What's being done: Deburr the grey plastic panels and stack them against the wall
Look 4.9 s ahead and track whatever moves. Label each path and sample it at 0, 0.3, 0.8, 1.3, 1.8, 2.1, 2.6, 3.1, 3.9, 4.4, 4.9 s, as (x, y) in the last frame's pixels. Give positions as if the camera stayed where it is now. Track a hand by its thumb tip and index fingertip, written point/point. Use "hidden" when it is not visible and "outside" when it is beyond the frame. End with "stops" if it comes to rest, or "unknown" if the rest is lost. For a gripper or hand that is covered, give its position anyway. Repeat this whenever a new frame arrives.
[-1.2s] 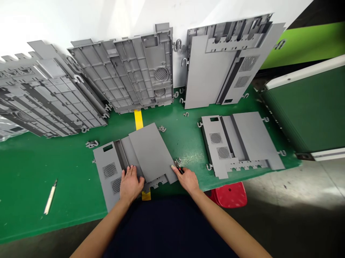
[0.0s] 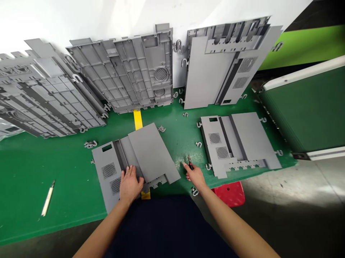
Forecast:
grey plastic panel with vents: (135, 163) (135, 165) (137, 170) (138, 171) (138, 172) (137, 172) (136, 172) (136, 172) (136, 171) (135, 172) (130, 169)
black-handled cutting pliers: (183, 160) (185, 158) (164, 140) (166, 141) (165, 138) (165, 139) (165, 139) (164, 138) (164, 137) (165, 137) (189, 153)
left hand: (139, 177)/(134, 167) (134, 162)/(130, 155) (133, 138)/(125, 137) (136, 141)/(127, 138) (136, 142)/(127, 139) (137, 142)/(127, 138) (138, 143)/(127, 139) (138, 143)/(127, 138) (139, 143)/(128, 138) (138, 143)/(127, 138) (138, 141)/(129, 136)

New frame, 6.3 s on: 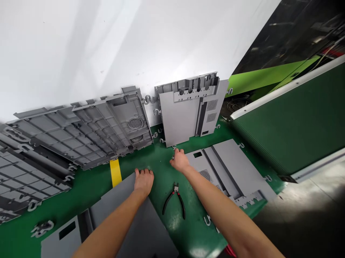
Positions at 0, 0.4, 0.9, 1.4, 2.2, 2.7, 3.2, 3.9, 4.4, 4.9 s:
grey plastic panel with vents: (111, 229) (111, 229) (111, 229) (111, 229) (111, 229) (111, 229) (111, 229) outside outside outside
grey plastic hook offcut: hidden (136, 192) outside outside hidden hidden hidden hidden hidden hidden
left hand: (146, 180)/(150, 176) (138, 195)/(137, 191) outside outside outside outside outside (127, 171)/(126, 181) outside unknown
right hand: (173, 162)/(175, 154) (169, 167)/(168, 161) unknown

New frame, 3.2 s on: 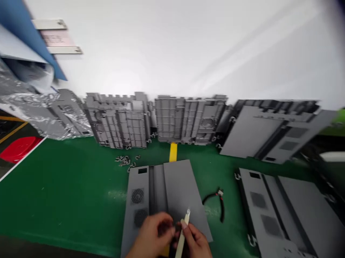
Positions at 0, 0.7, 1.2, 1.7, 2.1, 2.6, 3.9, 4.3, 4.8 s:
grey plastic panel with vents: (163, 202) (161, 202) (138, 220) (134, 209) (132, 210) (129, 215) (125, 228) stops
cream utility knife: (183, 233) (231, 244) (217, 240) (199, 235) (120, 206) (108, 161) (103, 165) (102, 168) (107, 161)
left hand: (173, 227)/(173, 225) (195, 148)/(189, 156) (163, 146)/(162, 155) (131, 143)/(135, 152) (106, 146)/(119, 155) (103, 144)/(115, 152) (95, 147)/(108, 156) stops
right hand: (182, 223)/(178, 231) (232, 239)/(223, 253) unknown

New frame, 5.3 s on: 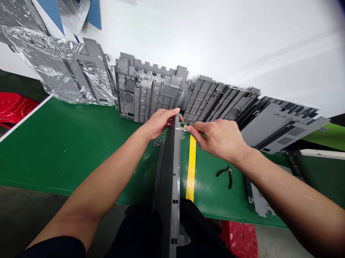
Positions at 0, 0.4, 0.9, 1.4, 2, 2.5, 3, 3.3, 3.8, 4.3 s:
grey plastic panel with vents: (171, 185) (171, 185) (170, 189) (170, 190) (170, 191) (170, 191) (170, 191) (170, 192) (176, 166) (185, 167)
cream utility knife: (185, 128) (185, 133) (182, 215) (183, 218) (184, 228) (184, 218) (185, 226) (186, 235) (236, 214) (225, 220)
left hand: (182, 108)/(183, 120) (182, 108)/(182, 120) (184, 112)/(182, 123) (186, 113)/(182, 124) (186, 114)/(182, 123) (185, 114)/(181, 124) (186, 114)/(181, 123) (186, 113)/(182, 122) outside outside
right hand: (189, 128)/(200, 136) (187, 132)/(201, 139) (191, 216)/(209, 233) (192, 228)/(204, 240) (192, 238)/(200, 235) (192, 226)/(208, 243) (194, 238)/(202, 232) (193, 239)/(210, 252) (242, 201)/(226, 212) (231, 203)/(217, 211)

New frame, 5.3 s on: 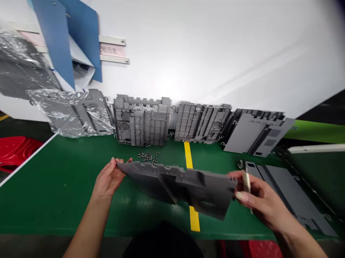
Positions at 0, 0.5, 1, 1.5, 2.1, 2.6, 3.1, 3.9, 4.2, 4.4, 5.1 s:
grey plastic panel with vents: (178, 186) (161, 214) (149, 209) (154, 200) (153, 190) (151, 185) (149, 188) stops
cream utility knife: (247, 186) (167, 171) (147, 159) (158, 155) (164, 142) (151, 140) (147, 141) stops
left hand: (116, 157)/(117, 161) (128, 174)/(131, 177) (121, 142)/(129, 153) (139, 131)/(142, 143) (150, 123)/(148, 134) (143, 125)/(144, 136) (140, 127)/(142, 137) (142, 128)/(143, 138) stops
right hand: (235, 191)/(227, 177) (150, 182)/(151, 171) (132, 150)/(133, 152) (153, 139)/(145, 146) (164, 125)/(154, 138) (152, 142)/(161, 150) (148, 138)/(162, 146) (147, 139)/(162, 146) (147, 140)/(162, 145) stops

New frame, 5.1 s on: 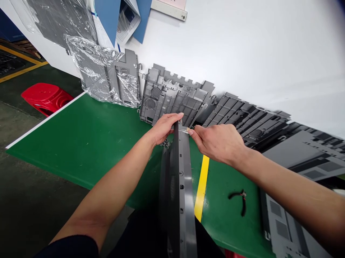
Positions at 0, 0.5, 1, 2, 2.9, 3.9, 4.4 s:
grey plastic panel with vents: (178, 188) (179, 187) (179, 188) (175, 187) (182, 198) (178, 196) (185, 182)
cream utility knife: (187, 130) (187, 132) (187, 133) (218, 145) (221, 229) (233, 236) hidden
left hand: (187, 113)/(182, 123) (186, 114)/(181, 124) (187, 115)/(181, 124) (181, 119)/(179, 124) (191, 129)/(182, 125) (186, 126)/(182, 121) outside/(188, 243)
right hand: (190, 132)/(201, 138) (190, 134)/(202, 139) (190, 135)/(202, 141) (219, 138)/(216, 155) outside/(216, 231) (245, 254)/(219, 232) unknown

